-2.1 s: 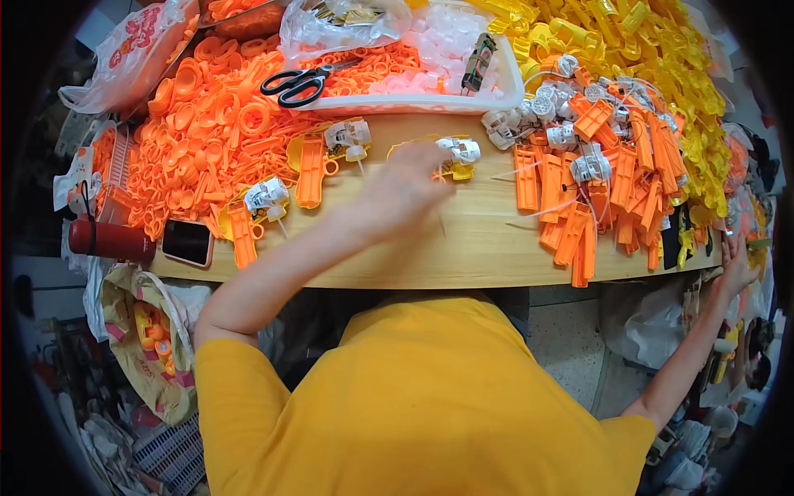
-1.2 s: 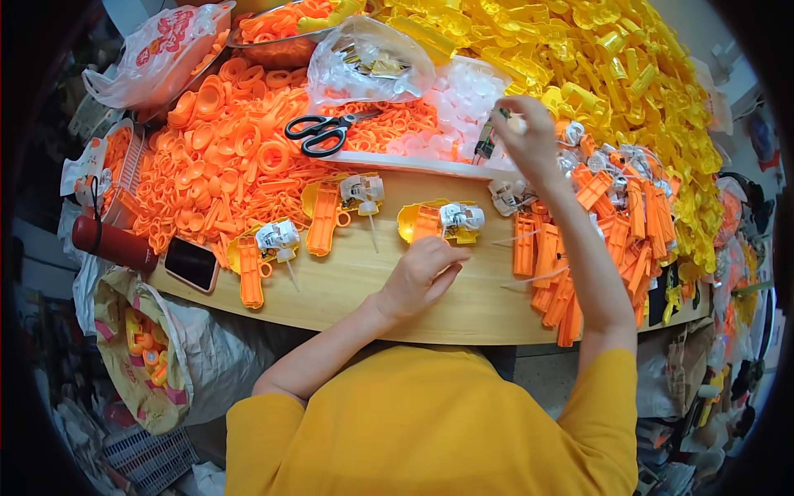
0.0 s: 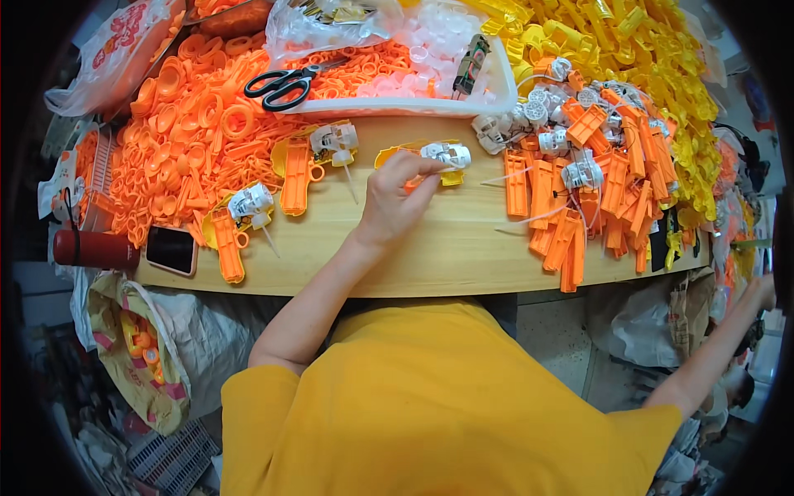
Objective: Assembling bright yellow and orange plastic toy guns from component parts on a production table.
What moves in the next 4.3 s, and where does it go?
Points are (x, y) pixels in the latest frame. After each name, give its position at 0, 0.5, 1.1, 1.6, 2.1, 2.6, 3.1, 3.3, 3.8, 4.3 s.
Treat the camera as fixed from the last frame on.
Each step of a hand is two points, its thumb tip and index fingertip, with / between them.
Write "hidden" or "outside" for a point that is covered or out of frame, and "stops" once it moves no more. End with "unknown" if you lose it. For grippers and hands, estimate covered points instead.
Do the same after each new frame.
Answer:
thin clear plastic tube: (447, 166) (446, 174) (453, 194) (450, 199) (446, 203) (437, 209) (448, 224) (452, 219) (463, 208) (448, 208)
small translucent plastic cap: hidden hidden (468, 197) (466, 198) (462, 200) (452, 207) (446, 203) (443, 201) (437, 198) (429, 187)
left hand: (434, 178)/(440, 166) (436, 184)/(438, 171) (452, 197)/(447, 193) (454, 203)/(450, 197) (453, 203)/(448, 199) (457, 218)/(460, 189) (448, 221)/(457, 205) (446, 226)/(455, 209) (437, 209)/(444, 184) (434, 201)/(436, 174)

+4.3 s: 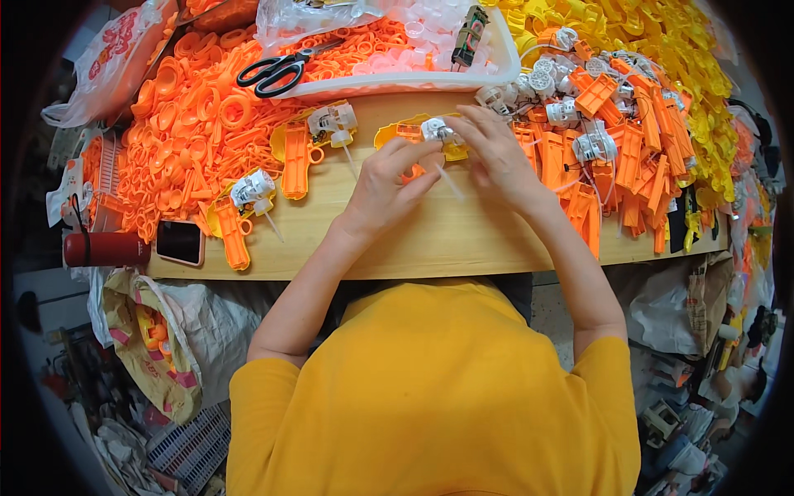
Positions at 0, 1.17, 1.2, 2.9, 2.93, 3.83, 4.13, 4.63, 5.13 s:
thin clear plastic tube: (450, 182) (402, 194) (401, 197) (453, 192) (452, 193) (460, 201) stops
small translucent plastic cap: (432, 161) (405, 175) (404, 176) hidden hidden (455, 178) stops
left hand: (436, 175)/(437, 147) (414, 182)/(411, 165) (413, 183)/(410, 165) (447, 173)/(455, 157) (447, 174)/(455, 159) (422, 174)/(432, 160) (423, 189)/(433, 157) (429, 191)/(436, 172) (432, 192)/(438, 175)
right hand: (480, 152)/(454, 119) (473, 171)/(440, 136) (472, 172)/(440, 137) (461, 173)/(440, 139) (461, 173)/(439, 140) (463, 173)/(440, 145) (466, 178)/(440, 148) (474, 178)/(442, 150) (473, 178)/(443, 150)

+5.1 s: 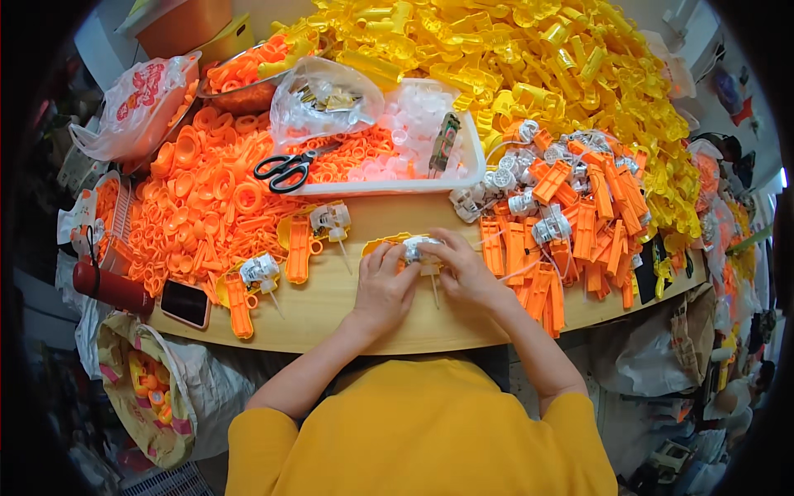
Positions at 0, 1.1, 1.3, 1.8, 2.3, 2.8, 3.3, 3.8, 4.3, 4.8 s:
yellow toy gun shell half: hidden (532, 97) (532, 97) (542, 98) (547, 91) (506, 154) (400, 237) (387, 239) (411, 254) (414, 254)
left hand: (414, 281)/(418, 267) (344, 307)/(341, 293) (345, 305)/(343, 293) (347, 302)/(346, 296) (347, 299)/(346, 294) (354, 290)/(351, 273) (409, 258)/(384, 223) (386, 258)/(373, 223) (406, 273)/(402, 232) (408, 275)/(406, 235)
right hand: (448, 268)/(423, 245) (542, 95)/(552, 97) (553, 96)/(555, 102) (563, 114)/(564, 112) (586, 114)/(589, 110) (538, 203)/(540, 193) (419, 319)/(408, 316) (457, 285)/(462, 265) (454, 273)/(459, 257) (452, 274)/(455, 259)

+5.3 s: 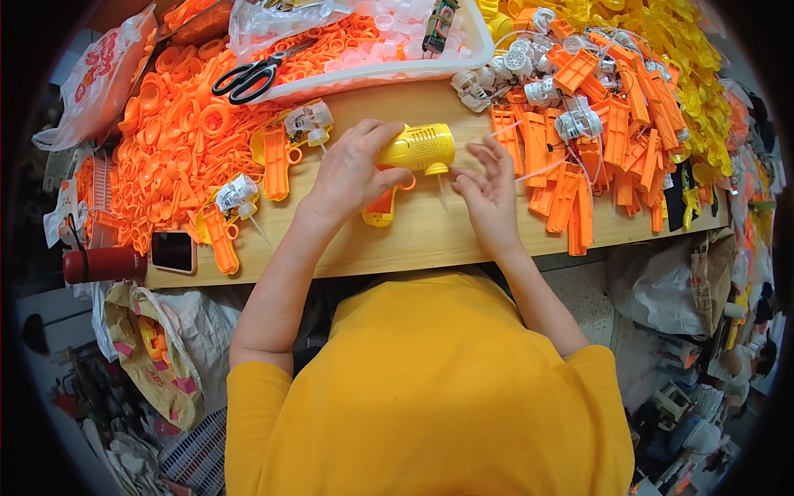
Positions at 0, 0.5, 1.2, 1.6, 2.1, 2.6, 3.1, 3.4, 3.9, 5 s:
thin clear plastic tube: (442, 190) (442, 190) (456, 208) hidden hidden hidden hidden hidden (439, 244) hidden
yellow toy gun body with orange grip and white motor: (396, 177) (396, 177) (429, 160) (439, 164) (442, 175) (470, 173) (478, 176) (475, 145) (443, 170) (464, 163)
yellow toy gun shell half: (412, 150) (411, 152) (432, 175) (440, 181) (443, 193) (470, 190) (480, 191) (472, 160) (459, 183) (476, 177)
left hand: (405, 177)/(398, 129) (401, 179)/(394, 131) (413, 193)/(420, 144) (423, 195)/(415, 147) (378, 125)/(407, 143) (442, 170)/(447, 147) (455, 170)/(456, 146) (398, 122)/(416, 105) (360, 140)/(405, 145) (439, 169)/(441, 167)
right hand: (463, 174)/(479, 142) (552, 155)/(599, 131) (438, 168)/(460, 130) (443, 185)/(473, 138) (450, 205)/(484, 156) (459, 195)/(496, 150) (464, 193)/(505, 149) (510, 162)/(522, 137) (485, 167)/(446, 179) (472, 190)/(456, 160)

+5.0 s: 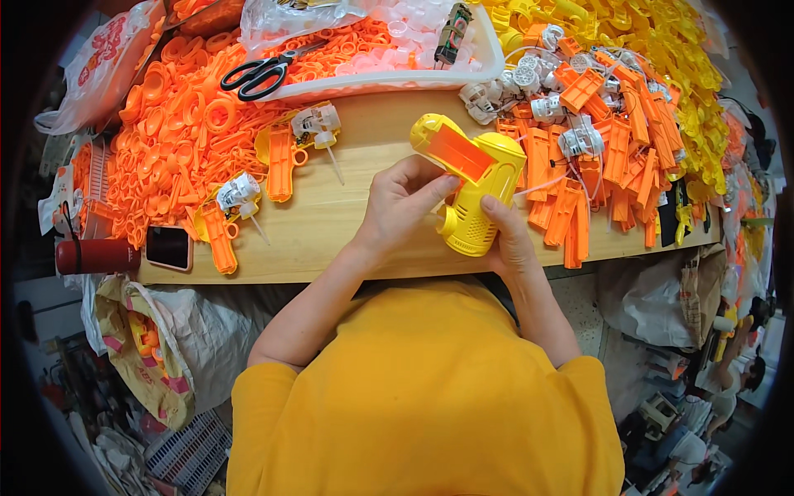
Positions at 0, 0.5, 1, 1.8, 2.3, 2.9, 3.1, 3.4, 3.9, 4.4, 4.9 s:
thin clear plastic tube: hidden hidden (457, 231) (470, 185) (497, 169) (482, 174) (460, 190) (458, 195) (496, 173) (505, 164) (485, 195)
small translucent plastic cap: hidden hidden (483, 231) (488, 196) (510, 180) hidden hidden hidden (521, 190) (524, 183) (499, 213)
yellow toy gun body with orange grip and white motor: (473, 174) (485, 174) (478, 199) (473, 194) (507, 196) (504, 198) (506, 202) (511, 205) (508, 202) (507, 197) (500, 222)
yellow toy gun shell half: (484, 188) (497, 187) (496, 204) (469, 210) (498, 213) (496, 214) (501, 220) (504, 222) (500, 218) (499, 211) (490, 236)
left hand: (449, 178)/(451, 177) (461, 183)/(458, 183) (423, 132)/(427, 124) (374, 103)/(407, 141) (476, 191)/(479, 177) (471, 198)/(470, 163) (482, 214)/(491, 170) (487, 221)/(497, 182) (415, 126)/(434, 157) (397, 104)/(434, 143) (383, 98)/(425, 154)
right hand: (480, 201)/(465, 171) (491, 199)/(475, 167) (517, 180)/(464, 179) (464, 221)/(513, 162) (491, 213)/(512, 165) (482, 224)/(501, 171) (463, 224)/(491, 179) (462, 229)/(489, 183) (485, 221)/(519, 172) (486, 211)/(527, 163) (455, 236)/(523, 190)

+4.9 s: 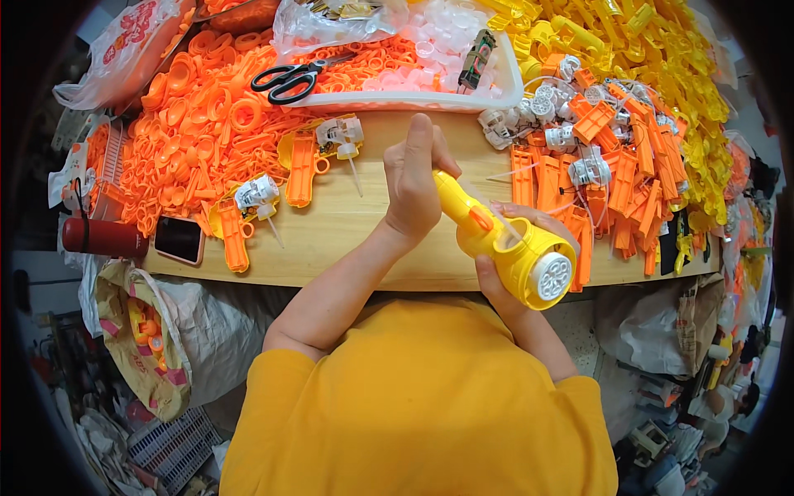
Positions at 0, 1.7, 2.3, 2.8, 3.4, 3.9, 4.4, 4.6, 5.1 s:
yellow toy gun body with orange grip and white motor: (511, 244) (482, 213) (467, 225) (470, 231) (466, 231) (467, 238) (456, 250) (450, 246) (449, 234)
yellow toy gun shell half: (501, 257) (478, 230) (470, 241) (476, 232) (470, 233) (473, 242) (461, 249) (455, 245) (453, 234)
orange muzzle ring: (244, 115) (244, 115) (244, 115) (244, 115) (233, 110) (382, 157) (440, 212) (434, 204) (429, 210)
left hand: (413, 120)/(446, 176) (479, 225)/(488, 154) (473, 230)/(477, 185) (340, 119)/(321, 97) (255, 117)/(231, 90) (377, 181)/(380, 112) (427, 247)/(470, 195) (437, 238)/(463, 194) (446, 221)/(463, 195)
right hand: (468, 255)/(535, 216) (456, 236)/(478, 189) (451, 249)/(466, 199) (469, 211)/(467, 189) (473, 203)/(462, 190) (462, 227)/(466, 195) (435, 264)/(442, 210) (432, 260)/(439, 213) (431, 255)/(438, 199)

